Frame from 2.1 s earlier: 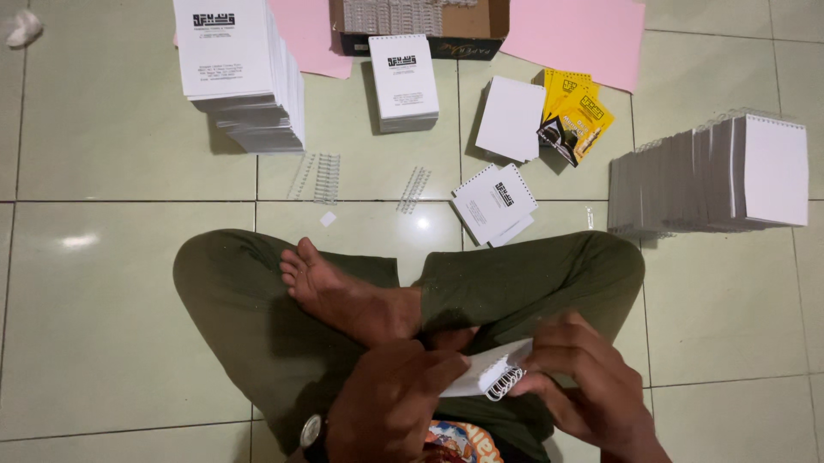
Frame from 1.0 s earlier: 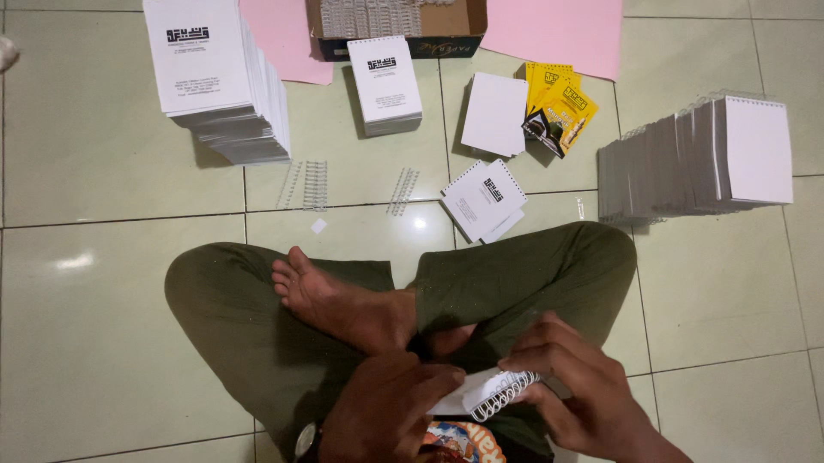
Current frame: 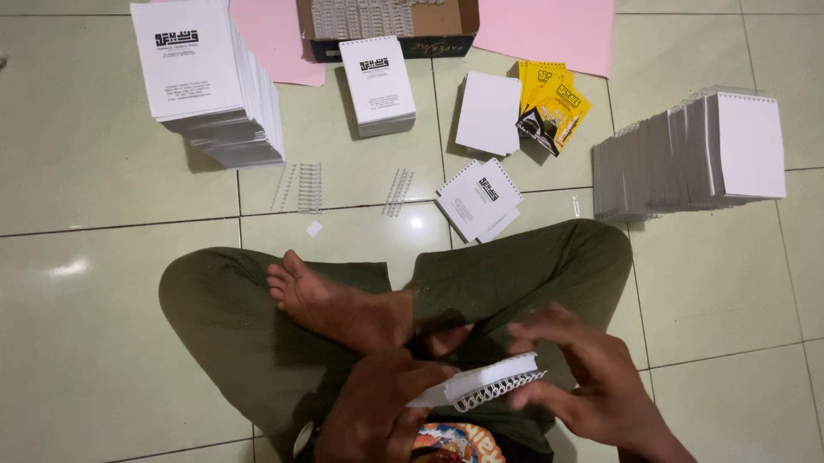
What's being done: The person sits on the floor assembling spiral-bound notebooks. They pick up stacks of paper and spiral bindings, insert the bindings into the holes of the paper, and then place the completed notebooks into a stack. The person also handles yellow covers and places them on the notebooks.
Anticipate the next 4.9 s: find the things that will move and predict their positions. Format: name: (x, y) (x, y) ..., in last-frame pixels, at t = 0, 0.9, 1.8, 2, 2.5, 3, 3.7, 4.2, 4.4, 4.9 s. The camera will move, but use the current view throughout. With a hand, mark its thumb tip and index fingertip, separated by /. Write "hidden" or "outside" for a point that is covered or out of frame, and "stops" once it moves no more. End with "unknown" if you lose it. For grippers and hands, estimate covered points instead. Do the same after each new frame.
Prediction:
white spiral-bound notebook: (474, 386) (471, 397) (467, 385) (450, 378) (445, 368) (457, 351) (530, 305) (772, 186) (820, 138) (761, 146)
left hand: (424, 409)/(448, 374) outside/(463, 383) (450, 406)/(467, 381) (467, 439)/(462, 395) (446, 400)/(454, 380) (436, 360)/(447, 344) (505, 315)/(491, 291) (529, 295)/(524, 281) (532, 299)/(532, 289) (533, 292)/(533, 285)
right hand: (510, 405)/(514, 338) (516, 407)/(493, 378) (530, 384)/(517, 365) (519, 391)/(525, 378) (509, 406)/(511, 412) (503, 398)/(483, 378) (563, 315)/(562, 259) (792, 206)/(806, 178) outside (791, 155)/(794, 138)

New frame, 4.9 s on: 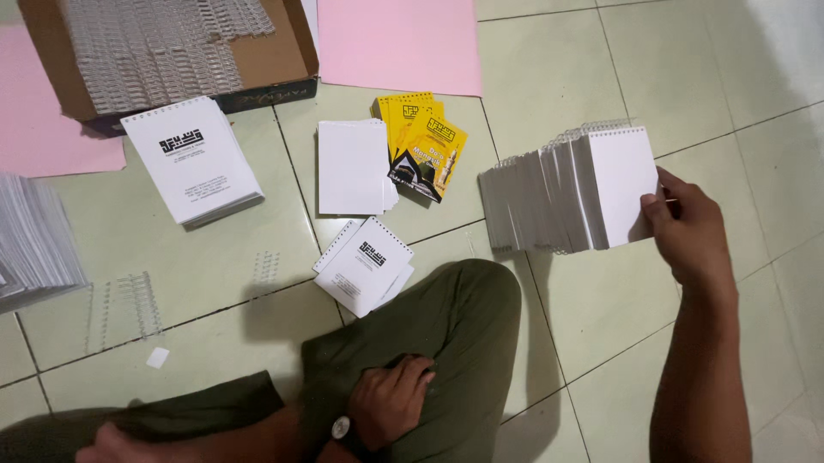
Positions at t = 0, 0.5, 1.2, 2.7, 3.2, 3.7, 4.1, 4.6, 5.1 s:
white spiral-bound notebook: (626, 184) (618, 180) (615, 176) (452, 418) (500, 346) (638, 193) (626, 185) stops
left hand: (431, 376)/(431, 366) (431, 377)/(431, 369) (432, 380)/(433, 372) (426, 414)/(438, 371) (471, 408)/(465, 348) (441, 386)/(444, 364) (440, 385)/(443, 371) stops
right hand: (652, 196)/(653, 172) (591, 192)/(629, 152) (573, 196)/(619, 163) outside/(431, 407) (527, 368)/(520, 339) (676, 199)/(665, 186) (660, 192)/(650, 158) (584, 168)/(599, 108) (557, 109)/(568, 128)

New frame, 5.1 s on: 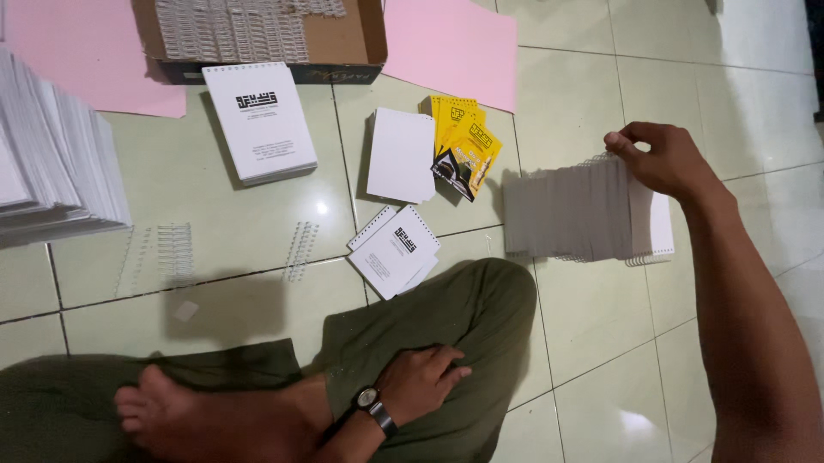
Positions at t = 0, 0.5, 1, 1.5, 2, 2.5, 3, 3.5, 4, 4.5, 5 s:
bundle of punched pages with black logo: (394, 251) (394, 251) (394, 251) (394, 251) (383, 241) (361, 284) (334, 274) (336, 276) (334, 275) (349, 396) outside
left hand: (466, 371)/(460, 359) (466, 372)/(460, 360) (464, 371)/(459, 360) (429, 360)/(415, 368) (289, 348)/(278, 336) (312, 354)/(297, 309) (326, 296)/(313, 275) (320, 292)/(317, 275) (319, 294)/(317, 280) (343, 444)/(336, 414) outside
right hand: (608, 134)/(610, 153) (584, 123)/(592, 163) (632, 127)/(619, 138) (452, 282)/(450, 269) (404, 245)/(417, 223) (392, 286)/(401, 265) (343, 293)/(356, 266) (349, 285)/(355, 259) (350, 285)/(353, 261) (378, 383)/(365, 377) outside

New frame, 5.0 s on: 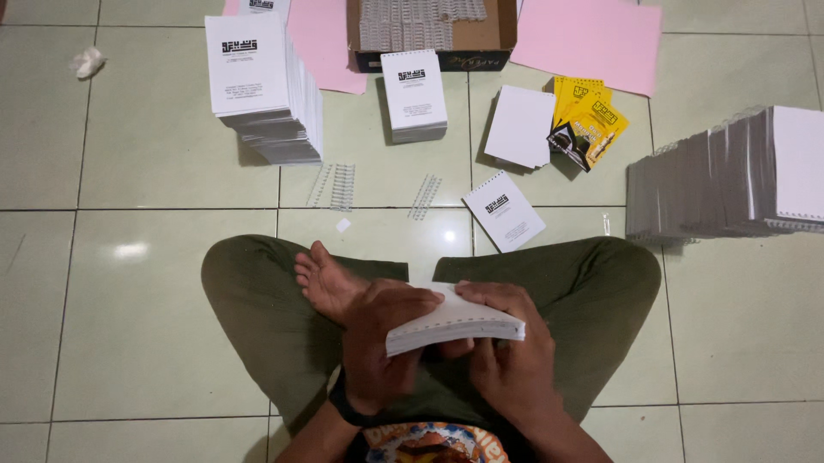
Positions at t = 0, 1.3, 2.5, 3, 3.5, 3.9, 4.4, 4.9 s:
bundle of punched pages with black logo: (453, 322) (454, 304) (414, 274) stops
yellow printed cover: (588, 132) (588, 132) (582, 131) (582, 130) (404, 263) (399, 264) (410, 269) (410, 265)
left hand: (421, 328)/(434, 305) (427, 307)/(420, 291) (402, 252)/(399, 243) (395, 257)/(392, 251) (394, 270)/(392, 247) (389, 254)/(390, 247) (398, 255)/(396, 247) (396, 251)/(394, 245)
right hand: (480, 314)/(465, 296) (465, 319)/(472, 314) (582, 160)/(574, 150) (585, 147)/(585, 148) (414, 316)/(400, 294) (407, 316)/(389, 297) (507, 171)/(513, 138) (525, 157)/(513, 140)

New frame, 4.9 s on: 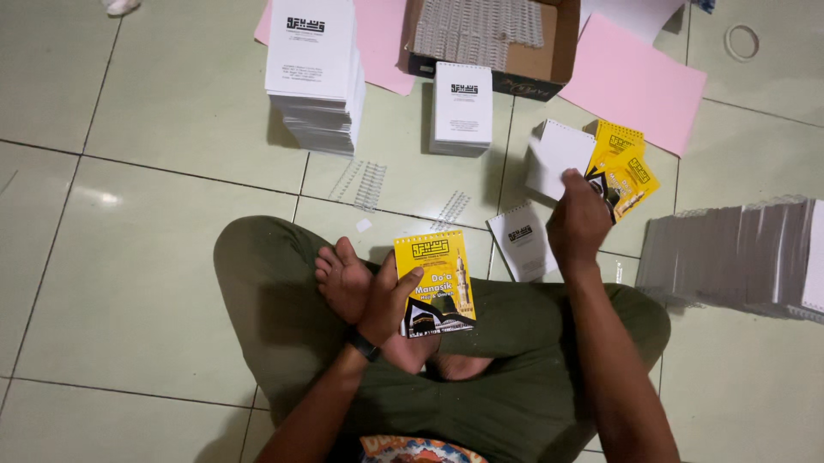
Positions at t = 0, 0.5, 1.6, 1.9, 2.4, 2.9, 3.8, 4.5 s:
bundle of punched pages with black logo: (433, 286) (427, 291) (439, 168) (438, 168) (427, 209) (383, 181) (276, 229) (403, 327)
blank white cover sheet: (561, 163) (427, 289) (438, 174) (437, 174) (427, 206) (383, 178) (276, 228) (404, 326)
white wire spiral binding: (455, 211) (455, 211) hidden hidden hidden (455, 205) (440, 239) (495, 237)
white wire spiral binding: (445, 210) (445, 210) hidden hidden hidden (450, 208) (375, 247) (375, 247)
left hand: (421, 266)/(418, 259) (418, 273)/(412, 253) (425, 175)/(420, 162) (425, 173)/(417, 163) (421, 197)/(399, 173) (379, 178)/(347, 169) (268, 231)/(235, 218) (398, 303)/(364, 260)
right hand: (566, 197)/(558, 178) (455, 330)/(456, 291) (448, 182)/(454, 170) (449, 182)/(454, 171) (441, 213)/(450, 201) (436, 216)/(470, 200) (441, 225)/(475, 197) (497, 249)/(490, 220)

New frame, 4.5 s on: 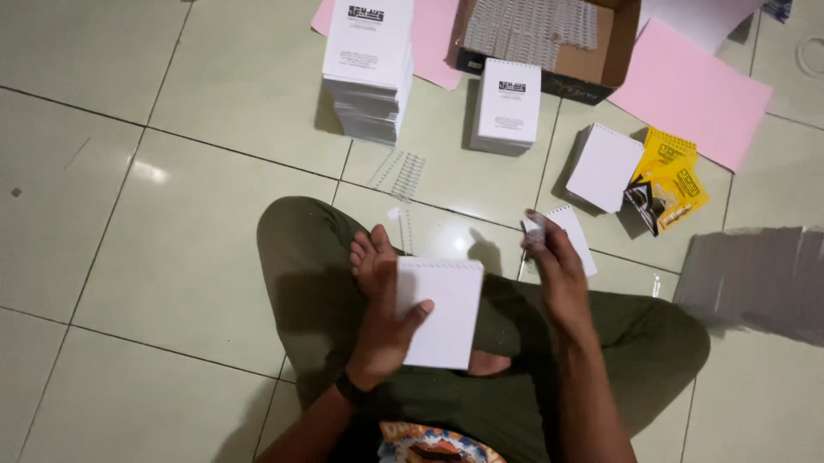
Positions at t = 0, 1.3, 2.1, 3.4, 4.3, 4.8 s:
bundle of punched pages with black logo: (436, 313) (497, 400) (523, 401) (541, 426) (534, 448) (541, 444)
blank white cover sheet: (436, 313) (497, 400) (524, 407) (541, 429) (535, 450) (541, 448)
white wire spiral binding: (532, 235) (533, 346) (555, 382) (575, 430) (575, 395) (588, 431)
left hand: (434, 288)/(402, 245) (498, 392)/(498, 367) (500, 412)/(520, 381) (521, 425)/(543, 394) (519, 452)/(546, 375) (506, 449)/(548, 406)
right hand: (535, 246)/(530, 217) (520, 366)/(519, 317) (541, 385)/(539, 377) (562, 431)/(553, 411) (567, 397)/(554, 394) (579, 438)/(566, 410)

